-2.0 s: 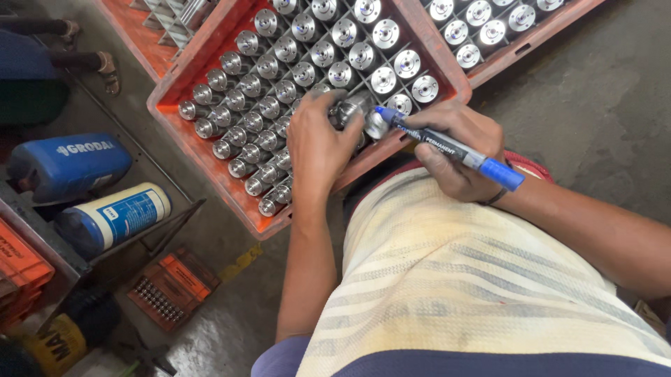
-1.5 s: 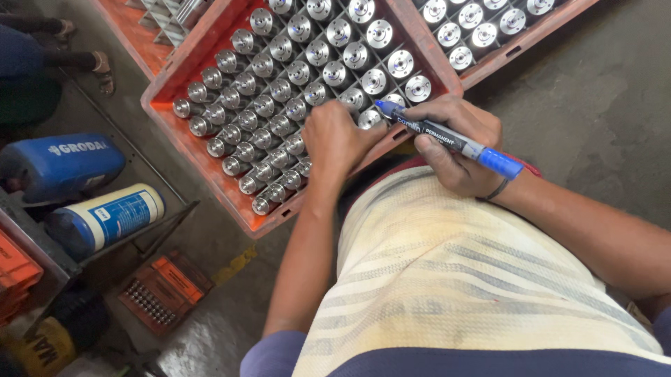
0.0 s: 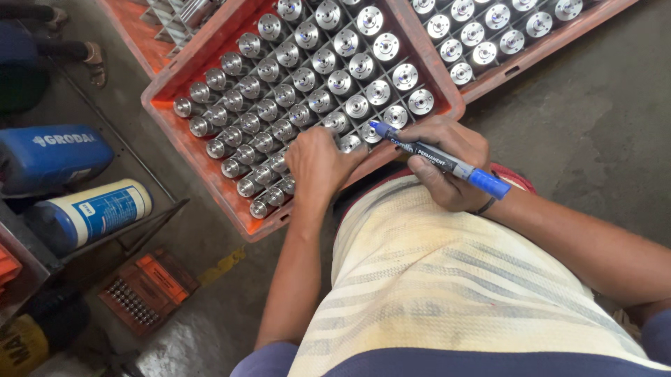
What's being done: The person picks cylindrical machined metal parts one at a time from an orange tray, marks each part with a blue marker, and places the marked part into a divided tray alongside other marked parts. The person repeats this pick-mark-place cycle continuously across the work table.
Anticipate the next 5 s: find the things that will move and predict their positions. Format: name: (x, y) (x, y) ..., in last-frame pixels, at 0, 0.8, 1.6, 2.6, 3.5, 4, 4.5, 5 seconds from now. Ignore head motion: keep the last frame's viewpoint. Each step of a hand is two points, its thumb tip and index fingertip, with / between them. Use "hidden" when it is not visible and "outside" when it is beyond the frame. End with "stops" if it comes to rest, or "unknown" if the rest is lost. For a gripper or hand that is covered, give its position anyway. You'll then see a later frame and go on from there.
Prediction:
blue permanent marker: (440, 159) (413, 182) (424, 161) (406, 173) (380, 186) (383, 199) (393, 168) (366, 190)
machined steel cylinder: (350, 146) (338, 133) (352, 142) stops
machined steel cylinder: hidden hidden hidden hidden (311, 151) (307, 157) (317, 165) (317, 165)
machined steel cylinder: hidden hidden hidden hidden hidden hidden (302, 179) (298, 158)
left hand: (360, 149)/(330, 152) (334, 106)/(335, 101) (334, 161)/(312, 150) (318, 132)/(319, 128) (283, 130)/(310, 118) (301, 137)/(311, 131) (306, 176)/(288, 173) (269, 147)/(296, 130)
right hand: (414, 155)/(408, 137) (389, 177)/(382, 157) (397, 159)/(389, 142) (382, 176)/(370, 158) (354, 195)/(342, 179) (361, 197)/(350, 182) (369, 170)/(357, 152) (348, 196)/(334, 182)

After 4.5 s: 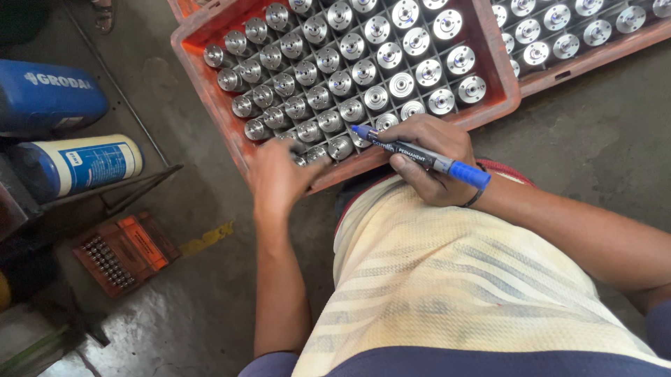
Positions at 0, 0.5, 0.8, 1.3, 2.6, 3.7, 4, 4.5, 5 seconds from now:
blue permanent marker: (421, 156) (390, 175) (393, 186) (403, 163) (371, 188) (386, 162) (357, 188) (371, 188) (381, 173)
machined steel cylinder: (316, 157) (318, 134) (323, 140) (311, 157) (324, 153) stops
machined steel cylinder: hidden hidden hidden hidden (297, 145) (301, 165) stops
machined steel cylinder: hidden hidden hidden hidden hidden (275, 176) (275, 145) (292, 156) (280, 181)
left hand: (321, 155)/(302, 149) (289, 117)/(320, 104) (302, 115)/(312, 104) (294, 150)/(294, 141) (272, 125)/(301, 115) (282, 179)/(259, 159) (240, 135)/(274, 127) (278, 141)/(288, 129) (279, 180)/(267, 173)
right hand: (396, 155)/(388, 135) (370, 179)/(358, 162) (370, 188)/(360, 172) (380, 162)/(371, 142) (350, 189)/(336, 172) (363, 162)/(353, 144) (339, 190)/(329, 175) (345, 193)/(333, 176) (358, 174)/(346, 157)

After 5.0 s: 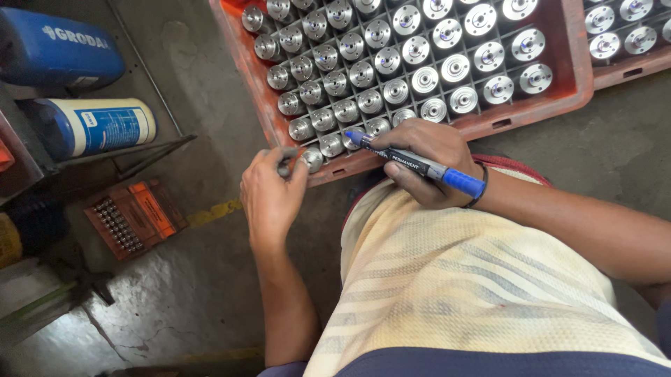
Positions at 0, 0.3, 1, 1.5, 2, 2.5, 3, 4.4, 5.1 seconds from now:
blue permanent marker: (415, 163) (419, 158) (393, 182) (404, 164) (413, 147) (399, 173) (403, 171) (414, 164) (447, 141)
machined steel cylinder: (300, 129) (308, 124) (328, 111) (309, 117) hidden hidden hidden hidden hidden
machined steel cylinder: hidden hidden hidden hidden (296, 100) (336, 107) (320, 112) hidden hidden
left hand: (302, 160)/(290, 152) (304, 124)/(281, 109) (298, 98)/(318, 81) (300, 99)/(297, 90) (319, 103)/(291, 85) (307, 85)/(336, 78) (314, 91)/(313, 89) (330, 83)/(342, 77) (343, 80)/(322, 65)
right hand: (390, 162)/(380, 143) (393, 157)/(383, 137) (373, 175)/(365, 156) (382, 165)/(370, 146) (390, 147)/(381, 125) (378, 171)/(367, 152) (384, 167)/(374, 148) (395, 161)/(386, 140) (420, 138)/(416, 115)

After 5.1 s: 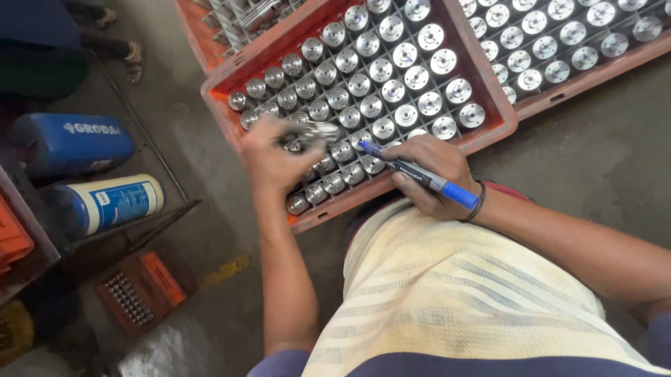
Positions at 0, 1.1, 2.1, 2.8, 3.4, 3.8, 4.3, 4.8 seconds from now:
blue permanent marker: (418, 174) (422, 176) (419, 191) (475, 164) (445, 193) (440, 198) (477, 140) (460, 146)
machined steel cylinder: hidden hidden hidden (338, 122) (377, 136) (377, 137) hidden hidden
left hand: (323, 134)/(304, 124) (336, 138)/(318, 121) (348, 126)/(348, 111) (364, 129)/(334, 120) (360, 119)/(376, 116) (370, 117)/(376, 113) (395, 120)/(366, 109) (353, 97)/(376, 92)
right hand: (395, 175)/(386, 155) (402, 174)/(395, 154) (401, 187)/(393, 168) (451, 167)/(443, 147) (423, 184)/(416, 166) (421, 190)/(416, 170) (455, 138)/(447, 117) (436, 154)/(429, 135)

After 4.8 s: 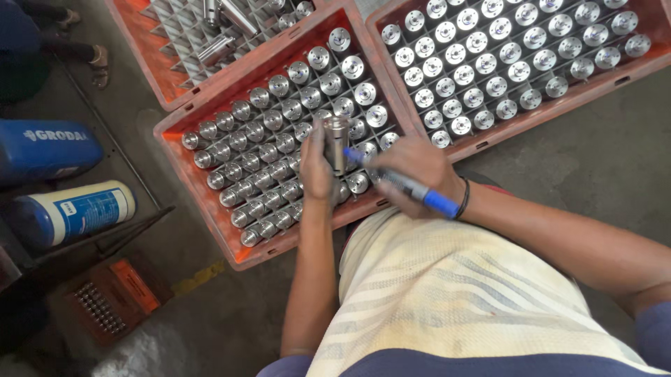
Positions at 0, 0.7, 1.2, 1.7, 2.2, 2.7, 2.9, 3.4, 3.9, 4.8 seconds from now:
blue permanent marker: (402, 182) (413, 180) (415, 175) (400, 190) (404, 172) (402, 161) (399, 161) (385, 176) (382, 190) (387, 178)
machined steel cylinder: hidden hidden (311, 126) (335, 140) (319, 127) hidden hidden hidden hidden hidden
machined steel cylinder: hidden hidden hidden hidden hidden hidden (301, 104) (333, 124) (329, 128) hidden
machined steel cylinder: (299, 72) (299, 72) (299, 72) (299, 72) (299, 72) (299, 72) (299, 72) (299, 72) (299, 72) (270, 90)
left hand: (311, 126)/(334, 119) (336, 139)/(324, 127) (330, 123)/(306, 109) (315, 122)/(332, 116) (329, 123)/(315, 115) (315, 111)/(298, 101) (326, 103)/(301, 93) (313, 104)/(331, 93) (319, 109)/(324, 99) (256, 81)/(269, 71)
right hand: (381, 188)/(373, 171) (392, 182)/(384, 165) (395, 174)/(386, 157) (380, 188)/(372, 171) (385, 176)/(377, 157) (382, 162)/(376, 144) (379, 161)/(374, 143) (366, 179)/(357, 163) (367, 186)/(358, 167) (368, 176)/(360, 158)

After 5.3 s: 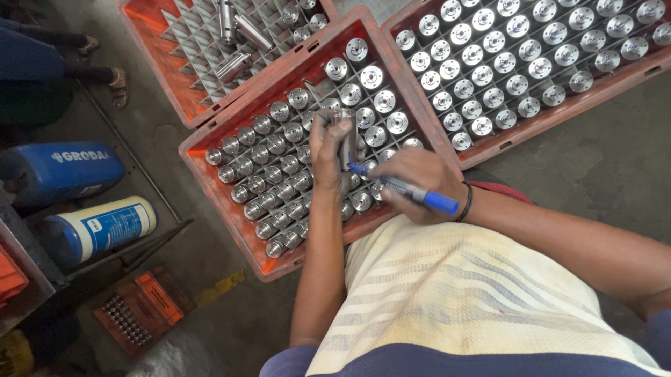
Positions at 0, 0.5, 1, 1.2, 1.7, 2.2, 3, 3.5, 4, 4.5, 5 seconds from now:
blue permanent marker: (404, 187) (413, 169) (402, 182) (392, 172) (399, 186) (405, 168) (392, 195) (397, 182) (397, 185) (392, 191) (401, 182)
machined steel cylinder: (345, 138) (312, 92) (318, 84) stops
machined steel cylinder: (299, 98) (286, 106) (273, 112) (326, 138) (335, 142) (300, 96) stops
machined steel cylinder: (280, 111) (280, 111) (280, 111) (280, 111) (280, 111) (280, 111) (331, 148) (273, 118) (282, 109) stops
machined steel cylinder: hidden hidden hidden hidden hidden hidden hidden hidden (269, 133) (333, 150) (293, 139)
left hand: (338, 120)/(342, 112) (328, 108)/(299, 93) (259, 108)/(268, 94) (302, 116)/(325, 114) (328, 126)/(330, 114) (295, 118)/(267, 113) (320, 130)/(322, 115) (279, 122)/(261, 110) (261, 135)/(264, 119) (315, 132)/(323, 123) (306, 138)/(282, 126)
right hand: (387, 190)/(378, 173) (392, 170)/(386, 153) (383, 184)/(373, 167) (373, 180)/(363, 162) (381, 189)/(372, 172) (385, 170)/(378, 152) (374, 197)/(363, 179) (379, 186)/(368, 168) (377, 190)/(366, 174) (374, 198)/(362, 182) (380, 184)/(373, 166)

